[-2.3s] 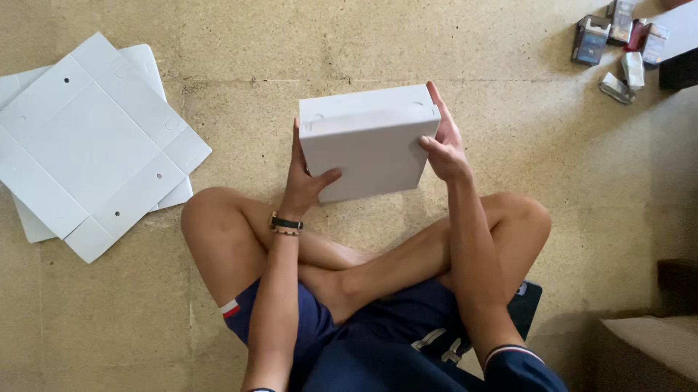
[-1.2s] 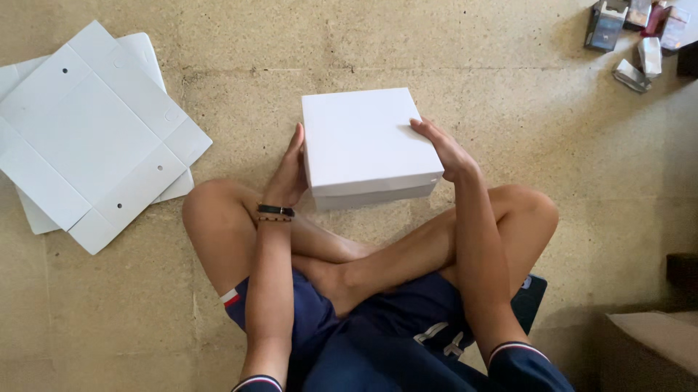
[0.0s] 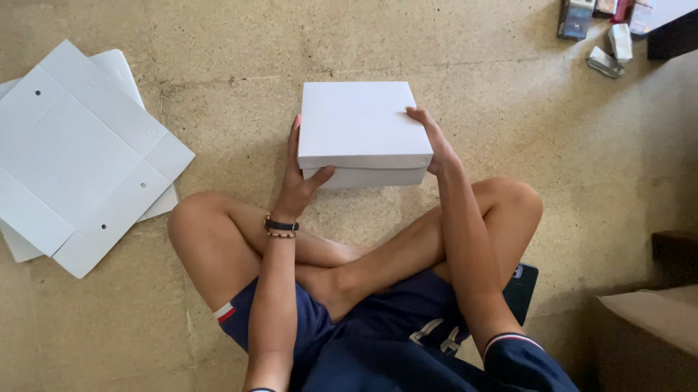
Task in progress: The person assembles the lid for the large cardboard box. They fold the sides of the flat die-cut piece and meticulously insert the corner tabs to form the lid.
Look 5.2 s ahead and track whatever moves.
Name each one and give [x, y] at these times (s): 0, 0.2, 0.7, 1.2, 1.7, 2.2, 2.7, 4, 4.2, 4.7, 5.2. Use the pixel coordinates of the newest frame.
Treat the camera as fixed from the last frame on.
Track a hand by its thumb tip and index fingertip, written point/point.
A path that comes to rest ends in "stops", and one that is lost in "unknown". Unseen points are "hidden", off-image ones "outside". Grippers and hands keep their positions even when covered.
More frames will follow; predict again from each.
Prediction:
white cardboard box: [363, 133] [364, 129] [366, 127] [359, 115] [360, 116] [426, 99] [473, 92] [483, 88] stops
die-cut cardboard sheet with holes: [74, 158] [74, 158] [74, 158] [74, 158] [74, 158] [74, 158] [74, 158] [34, 177] [35, 183] [49, 176] outside
left hand: [333, 166]/[294, 116] [342, 167]/[302, 116] [354, 170]/[308, 122] [351, 161]/[302, 120] [354, 164]/[303, 119] [408, 157]/[379, 118] [462, 144]/[435, 97] [151, 230]/[97, 199] [150, 224]/[116, 197] [127, 219]/[128, 199] outside
right hand: [408, 113]/[398, 118] [411, 109]/[397, 120] [403, 118]/[412, 102] [391, 153]/[415, 93] [410, 135]/[416, 101] [470, 91]/[470, 97] [519, 89]/[520, 93] [328, 197]/[332, 167] [334, 193]/[338, 166] [343, 179]/[347, 154] [346, 168]/[351, 143]

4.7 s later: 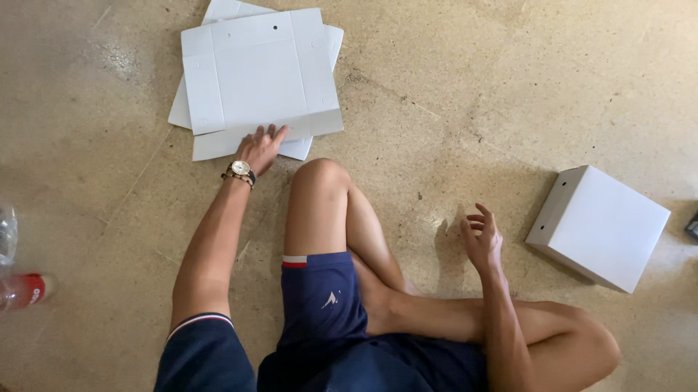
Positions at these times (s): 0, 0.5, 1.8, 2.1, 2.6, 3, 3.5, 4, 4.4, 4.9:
die-cut cardboard sheet with holes: [261, 82] [340, 52] [486, 178] [491, 171] [481, 196] [476, 201] [475, 213] [472, 213] [469, 215] [467, 211]
left hand: [275, 144]/[287, 130] [309, 46]/[327, 33] [440, 175]/[443, 144] [460, 200]/[458, 173] [462, 233]/[460, 206] [465, 204]/[469, 179] [471, 192]/[486, 163] [482, 197]/[491, 169] [487, 198]/[490, 171] [475, 150]/[485, 153]
right hand: [463, 222]/[478, 205] [476, 215]/[490, 200] [531, 224]/[547, 218] [554, 190]/[565, 175] [535, 160]/[524, 159] [520, 172]/[512, 159] [519, 194]/[507, 176] [488, 200]/[503, 179] [488, 201]/[501, 180] [560, 217]/[596, 209]

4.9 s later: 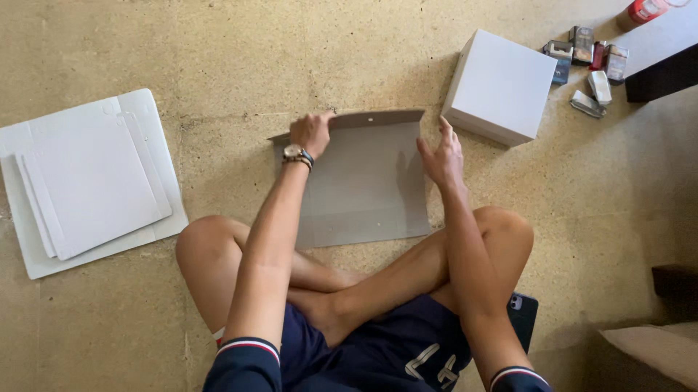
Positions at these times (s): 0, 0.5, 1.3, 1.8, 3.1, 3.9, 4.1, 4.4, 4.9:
die-cut cardboard sheet with holes: [354, 180] [353, 149] [366, 173] [361, 177] [353, 186] [355, 150] [350, 142] [356, 161] [351, 161]
left hand: [327, 124]/[339, 120] [288, 124]/[277, 135] [334, 146]/[343, 90] [336, 147]/[351, 102] [367, 160]/[364, 143] [362, 140]/[351, 119] [349, 137]/[330, 117] [350, 167]/[321, 147] [305, 121]/[321, 83]
right hand: [418, 143]/[440, 117] [425, 127]/[437, 113] [394, 145]/[398, 105] [395, 149]/[401, 118] [379, 179]/[376, 151] [388, 107]/[407, 91] [396, 138]/[429, 119] [396, 150]/[417, 111] [384, 126]/[385, 94]

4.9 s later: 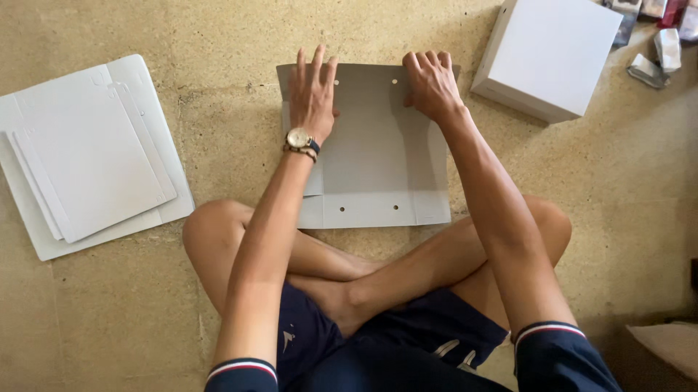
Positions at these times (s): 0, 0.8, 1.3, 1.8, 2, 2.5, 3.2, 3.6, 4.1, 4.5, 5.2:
die-cut cardboard sheet with holes: [369, 147] [368, 172] [367, 168] [370, 171] [378, 146] [383, 142] [384, 153] [380, 153] [382, 165] stops
left hand: [316, 100]/[335, 56] [356, 144]/[346, 120] [358, 141]/[355, 113] [341, 115]/[349, 110] [331, 83]/[337, 74] [314, 144]/[310, 147] [344, 128]/[361, 62] [357, 95]/[389, 57] [375, 112]/[380, 106] [360, 137]/[383, 119] [368, 110]/[375, 107]
right hand: [407, 105]/[410, 67] [387, 149]/[394, 109] [378, 145]/[389, 112] [408, 114]/[413, 86] [442, 104]/[479, 80] [417, 125]/[439, 80] [409, 128]/[406, 73] [410, 127]/[408, 72] [408, 121]/[406, 108] [393, 153]/[397, 127] [413, 116]/[419, 109]

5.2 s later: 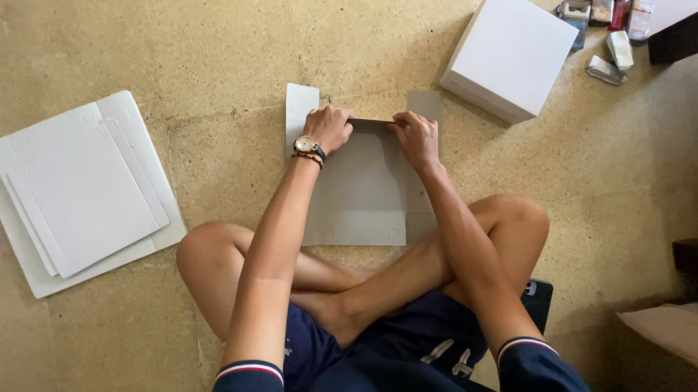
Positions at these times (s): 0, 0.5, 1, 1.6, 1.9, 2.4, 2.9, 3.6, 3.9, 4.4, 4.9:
die-cut cardboard sheet with holes: [363, 174] [366, 160] [357, 152] [360, 161] [375, 177] [383, 184] [371, 191] [355, 179] [353, 182] [342, 172] [355, 191]
left hand: [347, 124]/[354, 121] [353, 107]/[350, 73] [338, 80]/[333, 78] [309, 151]/[297, 155] [317, 141]/[313, 132] [345, 154]/[343, 146] [323, 140]/[321, 133] [307, 120]/[310, 111] [306, 125]/[308, 116] [308, 101]/[309, 88] [358, 127]/[365, 80]
right hand: [389, 127]/[394, 120] [387, 104]/[403, 82] [424, 99]/[440, 86] [363, 76]/[358, 70] [364, 106]/[361, 102] [380, 127]/[375, 124] [393, 121]/[379, 122] [385, 111]/[381, 96] [376, 123]/[372, 103] [403, 85]/[373, 100] [370, 107]/[357, 109]

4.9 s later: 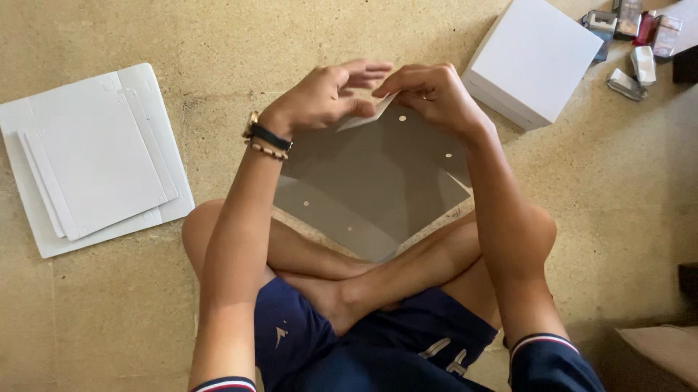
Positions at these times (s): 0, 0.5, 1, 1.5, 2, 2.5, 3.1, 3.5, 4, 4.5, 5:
die-cut cardboard sheet with holes: [371, 176] [370, 178] [360, 182] [364, 183] [366, 180] [396, 124] [388, 156] [387, 165] [371, 159] [366, 158] [351, 162]
left hand: [381, 112]/[391, 68] [384, 133]/[379, 106] [398, 118]/[374, 112] [382, 119]/[378, 115] [327, 118]/[325, 114] [336, 149]/[322, 146] [334, 215]/[333, 210] [333, 215]/[335, 210] [328, 210]/[327, 205] [327, 206]/[326, 207] [315, 209]/[313, 203]
right hand: [393, 95]/[380, 95] [396, 104]/[394, 104] [394, 131]/[395, 101] [402, 123]/[405, 103] [390, 114]/[414, 98] [354, 120]/[360, 106] [346, 193]/[342, 188] [349, 204]/[342, 200] [332, 201]/[329, 202] [328, 190]/[329, 195] [318, 189]/[321, 196]

